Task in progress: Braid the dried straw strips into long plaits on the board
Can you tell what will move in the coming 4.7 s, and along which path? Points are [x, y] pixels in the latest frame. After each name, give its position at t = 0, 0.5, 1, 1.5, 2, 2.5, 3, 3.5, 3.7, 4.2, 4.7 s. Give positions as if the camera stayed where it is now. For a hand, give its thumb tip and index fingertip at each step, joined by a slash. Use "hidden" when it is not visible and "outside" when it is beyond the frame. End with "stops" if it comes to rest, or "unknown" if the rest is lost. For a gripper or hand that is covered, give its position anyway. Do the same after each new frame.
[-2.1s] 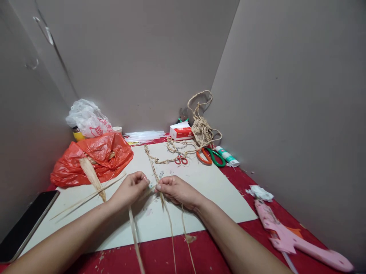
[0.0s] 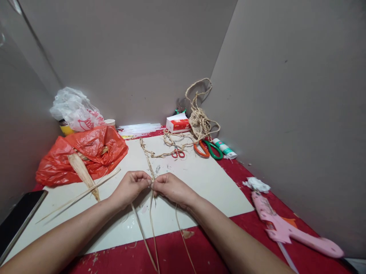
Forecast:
straw plait with loose strands: [153, 181] [153, 177] [158, 175] [157, 177] [155, 182] [156, 185] [158, 187] [155, 187] stops
left hand: [155, 181]/[153, 184] [149, 180]/[154, 179] [157, 192]/[159, 175] [156, 185]/[158, 175] [156, 183]/[153, 187] [156, 185]/[156, 193] [158, 187]/[155, 195] [158, 188]/[153, 193] [157, 186]/[151, 191] [158, 191]/[155, 196] [158, 194]/[159, 199]
right hand: [152, 186]/[156, 194] [150, 180]/[153, 182] [154, 180]/[161, 184] [154, 184]/[160, 187] [155, 184]/[161, 191] [156, 188]/[159, 195] [163, 190]/[168, 199] [157, 231]/[167, 240] [160, 178]/[163, 185] [155, 188]/[161, 199] [155, 189]/[156, 198]

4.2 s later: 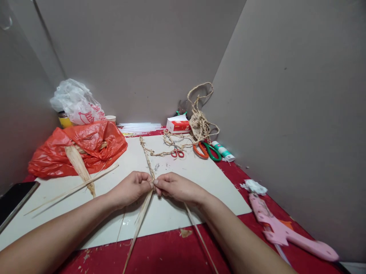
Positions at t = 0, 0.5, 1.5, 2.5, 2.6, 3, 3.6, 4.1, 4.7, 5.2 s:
left hand: [157, 186]/[154, 191] [157, 188]/[158, 194] [154, 186]/[152, 193] [155, 186]/[151, 194] [155, 188]/[151, 193] [155, 183]/[149, 189] [155, 187]/[152, 192] [152, 201]/[151, 203] [153, 182]/[153, 181] [155, 187]/[153, 198]
right hand: [154, 183]/[160, 194] [154, 185]/[155, 193] [154, 189]/[156, 196] [155, 205]/[157, 215] [154, 209]/[158, 220] [158, 172]/[161, 182] [150, 185]/[162, 193] [150, 186]/[164, 196] [154, 185]/[156, 192] [152, 192]/[154, 201]

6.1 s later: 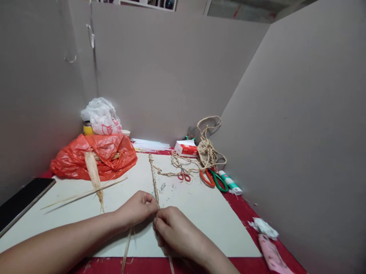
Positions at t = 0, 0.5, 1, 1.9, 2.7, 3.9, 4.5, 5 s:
straw plait with loose strands: [157, 202] [157, 195] [158, 202] [160, 201] [158, 205] [158, 198] [161, 206] [161, 205]
long dried straw strip: [85, 193] [85, 193] [85, 193] [85, 193] [85, 193] [85, 193] [85, 193] [96, 185]
left hand: [156, 211]/[156, 213] [163, 202]/[156, 208] [160, 209]/[157, 214] [158, 202]/[161, 202] [162, 205]/[154, 213] [163, 203]/[157, 211] [165, 212]/[157, 217] [121, 179]/[117, 181]
right hand: [158, 226]/[159, 241] [158, 196]/[157, 211] [159, 207]/[163, 217] [159, 207]/[159, 214] [166, 210]/[168, 221] [156, 199]/[156, 215] [159, 206]/[167, 220] [158, 207]/[164, 223]

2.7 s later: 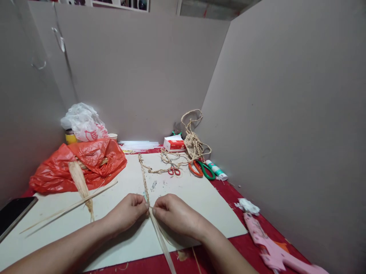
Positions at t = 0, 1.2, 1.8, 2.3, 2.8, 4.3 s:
long dried straw strip: [70, 205] [70, 205] [70, 205] [85, 197] [110, 230] [135, 249]
left hand: [153, 204]/[146, 214] [153, 202]/[148, 211] [155, 211]/[148, 218] [110, 185]/[106, 188] [134, 195]/[132, 190] [154, 209]/[147, 206]
right hand: [157, 209]/[160, 219] [146, 199]/[147, 216] [150, 206]/[159, 219] [149, 207]/[156, 222] [151, 203]/[156, 216] [149, 206]/[160, 214]

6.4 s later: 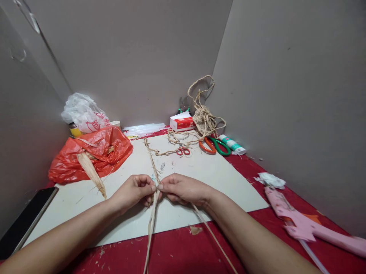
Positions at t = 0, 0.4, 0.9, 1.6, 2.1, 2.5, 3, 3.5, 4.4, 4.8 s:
long dried straw strip: [152, 225] [150, 227] [139, 221] [118, 225] [117, 223] [111, 233] hidden hidden hidden hidden
left hand: [159, 186]/[155, 191] [160, 190]/[158, 194] [163, 187]/[157, 186] [166, 188]/[158, 187] [160, 188]/[158, 184] [158, 191]/[156, 187] [162, 194]/[156, 191] [158, 194]/[154, 188] [162, 197]/[162, 195] [162, 188]/[160, 199]
right hand: [157, 187]/[161, 199] [158, 187]/[162, 198] [158, 186]/[163, 199] [157, 188]/[166, 200] [158, 187]/[165, 198] [157, 190]/[168, 196] [157, 192]/[161, 199] [149, 190]/[159, 201] [158, 193]/[163, 198] [157, 194]/[164, 201]

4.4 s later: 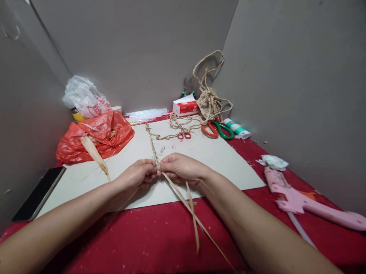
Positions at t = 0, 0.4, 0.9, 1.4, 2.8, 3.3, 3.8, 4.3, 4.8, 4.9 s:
left hand: [159, 174]/[160, 172] [160, 166]/[158, 176] [162, 167]/[158, 174] [161, 170]/[157, 176] [159, 172]/[152, 175] [159, 172]/[158, 175] [162, 175]/[165, 179] [156, 168]/[158, 163] [161, 172]/[160, 179] [162, 173]/[160, 179]
right hand: [156, 170]/[160, 175] [155, 171]/[162, 178] [161, 171]/[166, 175] [167, 168]/[172, 175] [155, 168]/[164, 178] [156, 168]/[166, 175] [157, 170]/[165, 180] [156, 170]/[158, 175] [160, 174]/[161, 182] [161, 174]/[161, 182]

